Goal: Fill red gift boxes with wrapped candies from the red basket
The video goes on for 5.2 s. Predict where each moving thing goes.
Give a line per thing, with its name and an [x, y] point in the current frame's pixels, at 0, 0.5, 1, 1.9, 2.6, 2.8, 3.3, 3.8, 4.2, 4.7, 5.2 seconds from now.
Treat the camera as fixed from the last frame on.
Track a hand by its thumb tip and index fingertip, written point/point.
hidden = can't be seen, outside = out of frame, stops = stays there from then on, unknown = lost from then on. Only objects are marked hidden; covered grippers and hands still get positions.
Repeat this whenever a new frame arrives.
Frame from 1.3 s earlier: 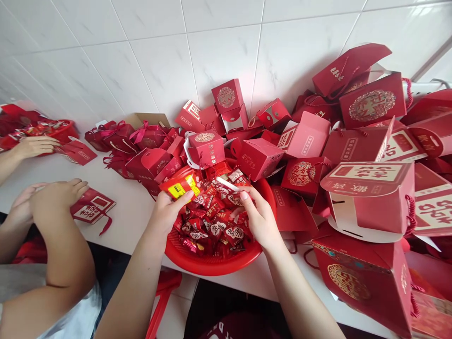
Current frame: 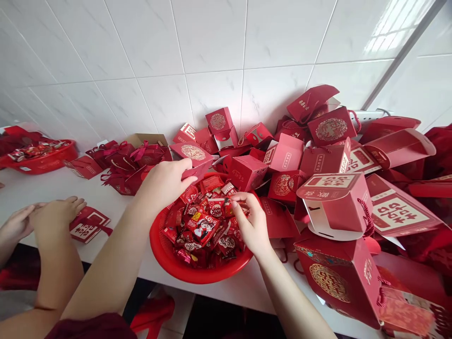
red gift box with gold emblem and white interior: [195, 162] [211, 195] [217, 211] [221, 203] [224, 207] [221, 211] [210, 190] [200, 181] [197, 183] [199, 182] [215, 186]
red snack packet with cartoon front and yellow label: [202, 225] [202, 225] [202, 225] [202, 225] [202, 225] [202, 225] [202, 225] [199, 231] [196, 235] [194, 239] [220, 176]
left hand: [192, 177]/[187, 178] [202, 217]/[207, 224] [197, 228]/[212, 232] [217, 224]/[217, 188] [210, 223]/[216, 187] [203, 216]/[216, 192] [199, 200]/[200, 171] [197, 195]/[188, 164] [192, 192]/[179, 164] [194, 193]/[183, 164] [212, 195]/[208, 163]
right hand: [236, 202]/[232, 202] [227, 222]/[207, 221] [231, 221]/[225, 218] [224, 233]/[215, 218] [222, 240]/[216, 228] [223, 240]/[219, 234] [233, 227]/[227, 219] [194, 247]/[191, 232] [204, 241]/[197, 213] [206, 244]/[200, 235] [228, 186]/[224, 166]

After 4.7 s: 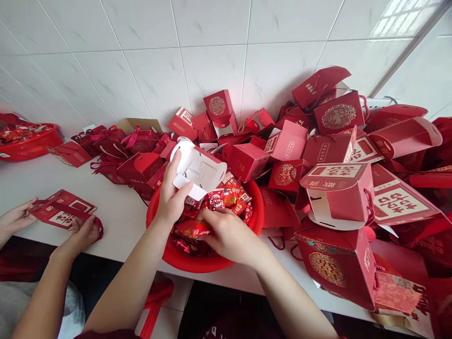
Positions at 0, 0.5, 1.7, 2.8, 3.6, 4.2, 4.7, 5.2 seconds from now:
red gift box with gold emblem and white interior: [197, 170] [215, 174] [238, 190] [252, 189] [247, 188] [247, 188] [242, 194] [238, 193]
red snack packet with cartoon front and yellow label: [193, 229] [222, 160] [237, 190] [248, 186] [245, 185] [245, 185] [242, 187] [237, 186]
left hand: [191, 181]/[179, 150] [212, 184]/[207, 148] [203, 173]/[221, 158] [244, 211]/[257, 172] [231, 210]/[242, 163] [233, 209]/[243, 162] [230, 209]/[243, 168] unknown
right hand: [205, 233]/[198, 225] [230, 173]/[226, 152] [267, 211]/[286, 164] [258, 209]/[276, 174] [278, 188]/[268, 192] [272, 187]/[261, 193] [268, 188]/[258, 195] [267, 186]/[257, 195]

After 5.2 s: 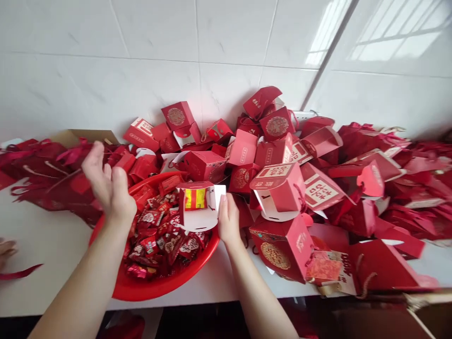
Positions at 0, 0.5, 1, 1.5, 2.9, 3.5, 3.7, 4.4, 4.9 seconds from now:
red gift box with gold emblem and white interior: [198, 205] [189, 197] [175, 189] [177, 189] [196, 188] [198, 189] [199, 189] [197, 192] [196, 195]
red snack packet with cartoon front and yellow label: [196, 199] [194, 196] hidden hidden [195, 187] [194, 192] [197, 192] [194, 195] [192, 198]
flat red snack packet: hidden hidden hidden hidden hidden hidden hidden [172, 187] [163, 183]
right hand: [225, 195]/[218, 204] [205, 221]/[214, 195] [190, 213]/[203, 182] [203, 210]/[191, 188] [210, 203]/[207, 202] [211, 207]/[207, 206] [213, 207]/[209, 206] [210, 208]/[206, 207] [210, 211]/[205, 209]

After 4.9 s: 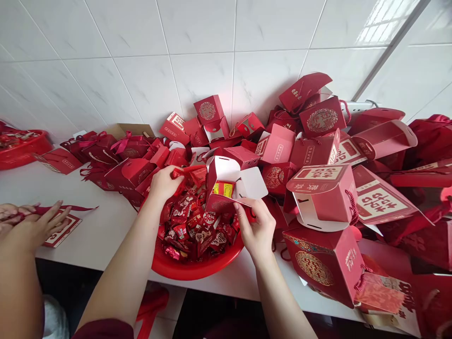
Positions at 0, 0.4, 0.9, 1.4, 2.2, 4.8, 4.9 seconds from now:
red gift box with gold emblem and white interior: [227, 187] [236, 183] [237, 185] [230, 188] [215, 191] [212, 167] [211, 166]
red snack packet with cartoon front and yellow label: [223, 190] [233, 186] [235, 188] [227, 192] hidden hidden hidden
flat red snack packet: [192, 173] [204, 177] [204, 177] [199, 174] [214, 196] hidden hidden
left hand: [182, 177]/[180, 171] [207, 184]/[199, 190] [207, 197]/[205, 193] [201, 170]/[195, 168] [205, 177]/[201, 147] [208, 187]/[185, 144] [208, 187]/[185, 144]
right hand: [240, 205]/[236, 203] [251, 207]/[246, 204] [253, 208]/[248, 205] [245, 211]/[239, 208] [229, 208]/[224, 204] unknown

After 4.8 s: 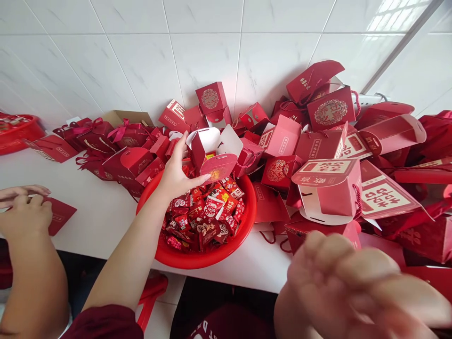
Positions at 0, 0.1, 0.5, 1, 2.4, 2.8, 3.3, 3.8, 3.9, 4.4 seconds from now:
red gift box with gold emblem and white interior: [215, 156] [215, 156] [212, 179] [212, 179] [198, 160] [197, 158] [195, 157] [199, 161] [199, 161] [203, 162]
small dark red and white wrapped candy: hidden hidden hidden hidden [208, 217] [215, 194] [229, 207] hidden hidden hidden
left hand: [210, 178]/[186, 132] [210, 178]/[186, 132] [197, 194]/[189, 153] unknown

